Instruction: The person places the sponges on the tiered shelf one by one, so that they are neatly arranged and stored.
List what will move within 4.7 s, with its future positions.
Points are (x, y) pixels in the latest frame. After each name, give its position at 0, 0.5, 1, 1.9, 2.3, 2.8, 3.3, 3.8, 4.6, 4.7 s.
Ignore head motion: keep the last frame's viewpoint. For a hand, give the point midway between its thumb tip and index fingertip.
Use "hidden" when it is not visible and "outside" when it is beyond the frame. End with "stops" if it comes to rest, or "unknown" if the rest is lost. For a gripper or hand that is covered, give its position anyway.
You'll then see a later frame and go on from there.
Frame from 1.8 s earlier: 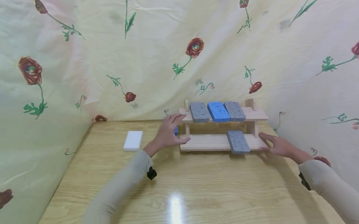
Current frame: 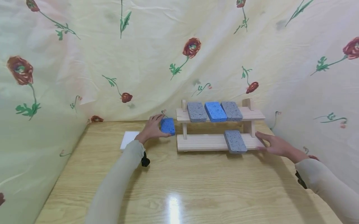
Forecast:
left hand: (173, 125) (172, 125) (171, 126) (170, 127) (170, 127) (170, 128) (168, 129) (165, 130) stops

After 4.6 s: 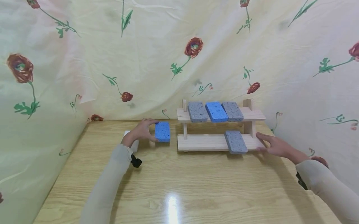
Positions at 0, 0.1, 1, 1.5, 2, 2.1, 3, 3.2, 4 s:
blue sponge: (163, 131) (163, 132) (168, 136) (176, 139) (185, 140) (187, 140) (205, 142) (209, 142) (215, 141)
left hand: (164, 131) (165, 132) (170, 135) (178, 138) (186, 139) (187, 139) (206, 142) (210, 142) (217, 140)

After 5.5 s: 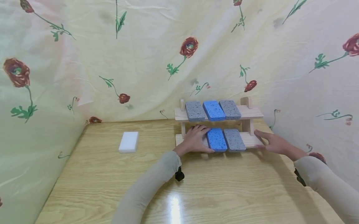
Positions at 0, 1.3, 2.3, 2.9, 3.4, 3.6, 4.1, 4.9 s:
left hand: (218, 140) (221, 140) (221, 140) (220, 141) (218, 144) (216, 145) (206, 146) (178, 139)

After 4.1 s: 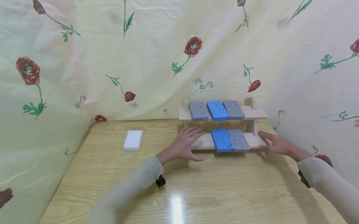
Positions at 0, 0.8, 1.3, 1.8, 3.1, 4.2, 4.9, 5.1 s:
left hand: (210, 146) (182, 138) (163, 135) (147, 136) (137, 139) stops

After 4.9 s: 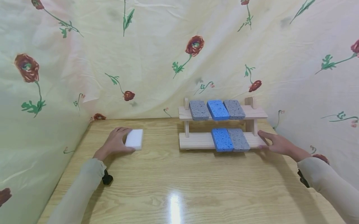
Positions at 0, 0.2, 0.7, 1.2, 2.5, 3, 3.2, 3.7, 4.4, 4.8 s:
white sponge: (134, 139) (135, 139) (137, 138) (143, 138) (161, 142) (166, 143) (169, 143) (176, 143) (185, 144) (190, 143)
left hand: (139, 139) (139, 139) (142, 138) (148, 138) (165, 141) (170, 142) (173, 142) (179, 142) (189, 143) (193, 143)

